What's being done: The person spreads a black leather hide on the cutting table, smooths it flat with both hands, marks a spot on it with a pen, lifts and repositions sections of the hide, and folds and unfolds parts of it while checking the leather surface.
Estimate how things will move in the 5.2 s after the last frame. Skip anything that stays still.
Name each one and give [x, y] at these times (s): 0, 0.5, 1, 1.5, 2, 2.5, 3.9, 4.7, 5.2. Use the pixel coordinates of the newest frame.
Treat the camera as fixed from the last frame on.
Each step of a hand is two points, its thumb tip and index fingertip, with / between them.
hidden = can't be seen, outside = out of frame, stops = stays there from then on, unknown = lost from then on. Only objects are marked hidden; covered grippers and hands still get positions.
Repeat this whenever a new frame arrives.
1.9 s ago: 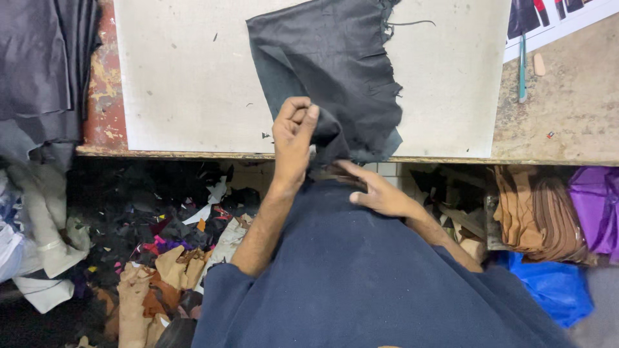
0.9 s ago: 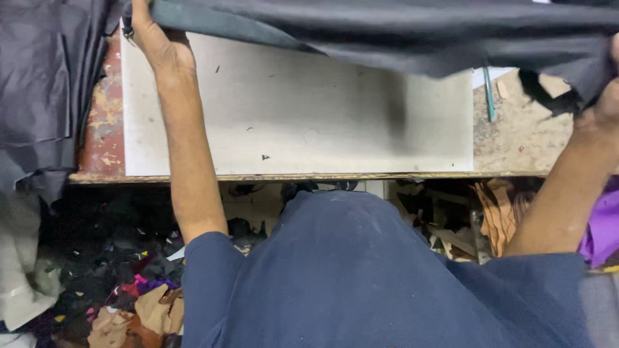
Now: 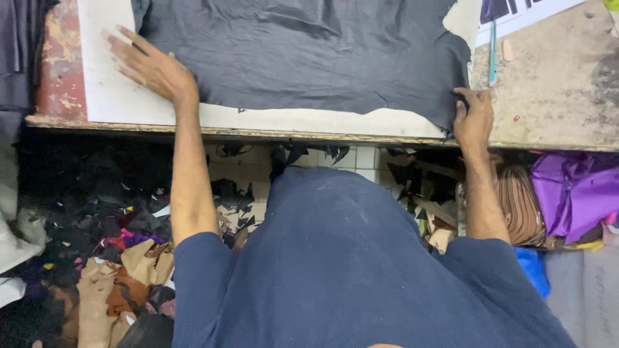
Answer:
black leather hide with ragged edges: [309, 48] [297, 52] [308, 56] [295, 55] [297, 57] [297, 46] [312, 41] [351, 27] outside
left hand: [169, 47]/[118, 24] [435, 120]/[446, 90] [241, 49]/[206, 30] [175, 75]/[162, 80] [163, 84]/[159, 88] [297, 109]/[313, 78] [418, 78]/[396, 31] [410, 74]/[368, 34] [473, 130]/[470, 85]
right hand: [459, 104]/[457, 91] [462, 124]/[454, 99] [402, 115]/[405, 91] [314, 54]/[339, 13] [200, 66]/[216, 16] [192, 118]/[162, 85] [416, 10]/outside outside [382, 112]/[353, 82]

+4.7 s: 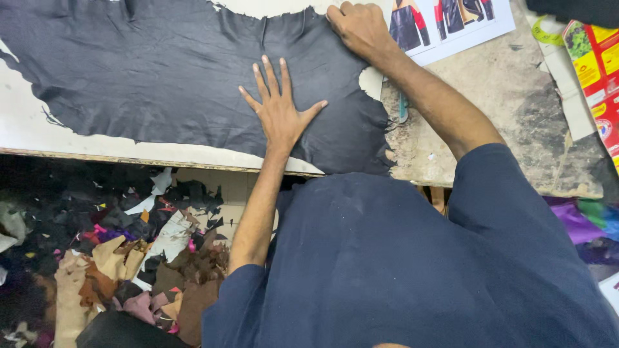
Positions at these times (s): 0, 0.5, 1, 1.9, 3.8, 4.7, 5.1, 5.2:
black leather hide with ragged edges: [193, 77] [196, 60] [196, 60] [196, 60] [196, 60] [2, 71] outside outside
dark green-black cut leather panel: [580, 8] [580, 8] [580, 8] outside [163, 72] [177, 75] [180, 88] [175, 92]
left hand: [327, 103]/[279, 60] [385, 168]/[389, 117] [102, 85]/[59, 90] [233, 83]/[221, 65] [99, 17]/[78, 9] [108, 114]/[93, 121] [106, 113]/[90, 114] [104, 113]/[87, 112]
right hand: [327, 15]/[333, 13] [293, 143]/[263, 110] [296, 81]/[291, 45] outside [271, 88]/[284, 50] [198, 89]/[197, 42] [189, 124]/[173, 81] [185, 131]/[168, 89]

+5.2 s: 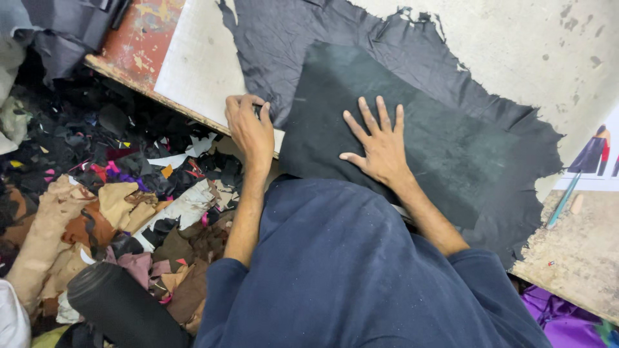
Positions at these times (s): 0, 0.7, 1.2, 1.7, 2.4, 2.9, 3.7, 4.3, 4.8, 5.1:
black leather hide with ragged edges: [276, 53] [272, 55] [293, 37] [299, 30] [338, 50] stops
dark green-black cut leather panel: [392, 137] [384, 113] [379, 117] [361, 106] [369, 106] [380, 110] [387, 126] [417, 142] [424, 140] [433, 144]
left hand: [271, 106]/[258, 100] [244, 108]/[238, 99] [236, 109]/[234, 104] [231, 105]/[232, 100] [303, 98]/[299, 76] [304, 99]/[299, 75] [323, 110]/[322, 87] [331, 116]/[334, 95] [343, 122]/[349, 90] [362, 125]/[371, 94]
right hand: [341, 156]/[347, 112] [334, 122]/[344, 79] [331, 124]/[346, 81] [351, 122]/[370, 93] [451, 195]/[472, 182] [439, 183]/[474, 179] [448, 186]/[470, 177] [486, 187]/[519, 182] [483, 205]/[491, 195] [490, 214]/[498, 204]

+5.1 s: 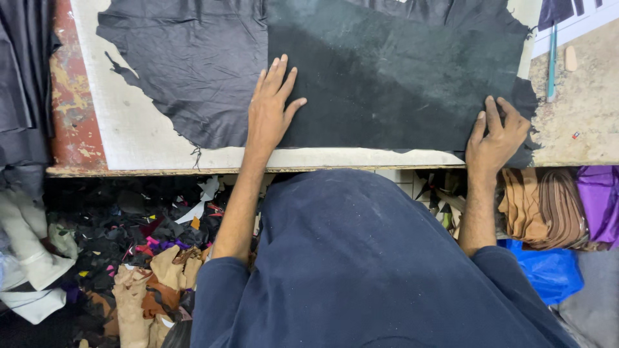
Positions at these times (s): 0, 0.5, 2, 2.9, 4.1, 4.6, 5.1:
black leather hide with ragged edges: [203, 63] [203, 63] [231, 67] [229, 76] [222, 67] [205, 61] [206, 48]
left hand: [304, 100]/[294, 68] [286, 91]/[275, 59] [329, 81]/[323, 48] [319, 62]/[278, 29] [364, 63]/[344, 22] [476, 109]/[485, 46] [478, 125]/[487, 52]
right hand: [484, 117]/[487, 103] [472, 119]/[482, 103] [511, 137]/[545, 123] [519, 115]/[522, 121] [533, 114]/[544, 108] [493, 73]/[508, 74] [508, 76]/[514, 76]

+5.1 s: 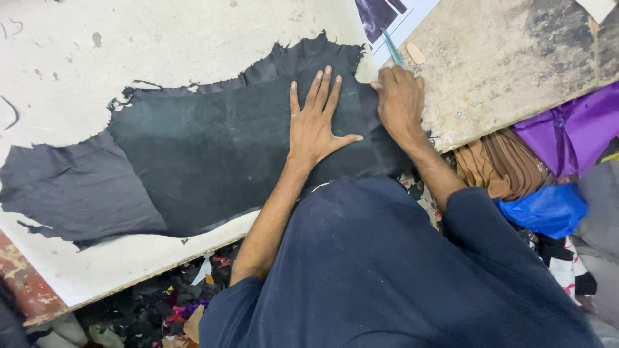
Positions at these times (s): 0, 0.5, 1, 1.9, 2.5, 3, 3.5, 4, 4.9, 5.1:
black leather hide with ragged edges: [87, 189] [92, 199] [91, 195] [98, 201] [98, 201] [98, 201] [98, 201] [98, 201] [86, 194] [87, 200]
left hand: [364, 141]/[337, 76] [364, 140]/[338, 75] [364, 140]/[338, 76] [315, 113]/[305, 75] [177, 198]/[161, 183] [181, 208]/[163, 187] [184, 212]/[167, 190] [176, 212]/[156, 191] [122, 125]/[103, 129] [107, 127]/[101, 135]
right hand: [375, 82]/[380, 80] [357, 60]/[365, 45] [351, 34]/[361, 33] [345, 129]/[333, 112] [358, 146]/[346, 135] [371, 138]/[351, 131] [376, 137]/[356, 132] [375, 139]/[356, 133] [189, 162]/[158, 158] [171, 165]/[140, 147]

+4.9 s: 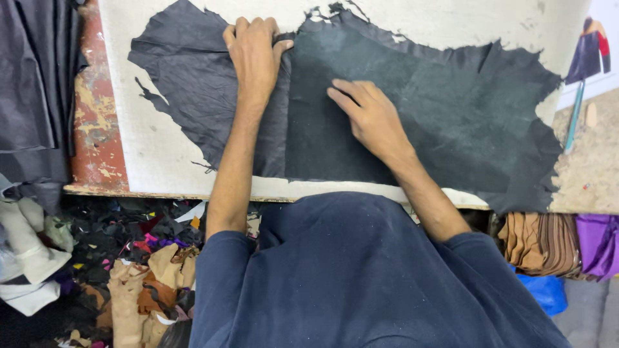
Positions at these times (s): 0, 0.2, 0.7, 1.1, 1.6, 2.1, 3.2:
black leather hide with ragged edges: [203, 87] [204, 94] [200, 92] [205, 84] [201, 78] [202, 83] [293, 94]
left hand: [291, 39]/[275, 33] [282, 34]/[272, 38] [274, 32]/[266, 41] [303, 40]/[294, 33] [292, 30]/[287, 29] [294, 25]/[287, 23] [294, 27]/[286, 6]
right hand: [353, 110]/[333, 92] [322, 103]/[311, 71] [323, 108]/[304, 67] [325, 108]/[302, 64] [321, 108]/[299, 63] [324, 104]/[300, 59] [352, 91]/[347, 86]

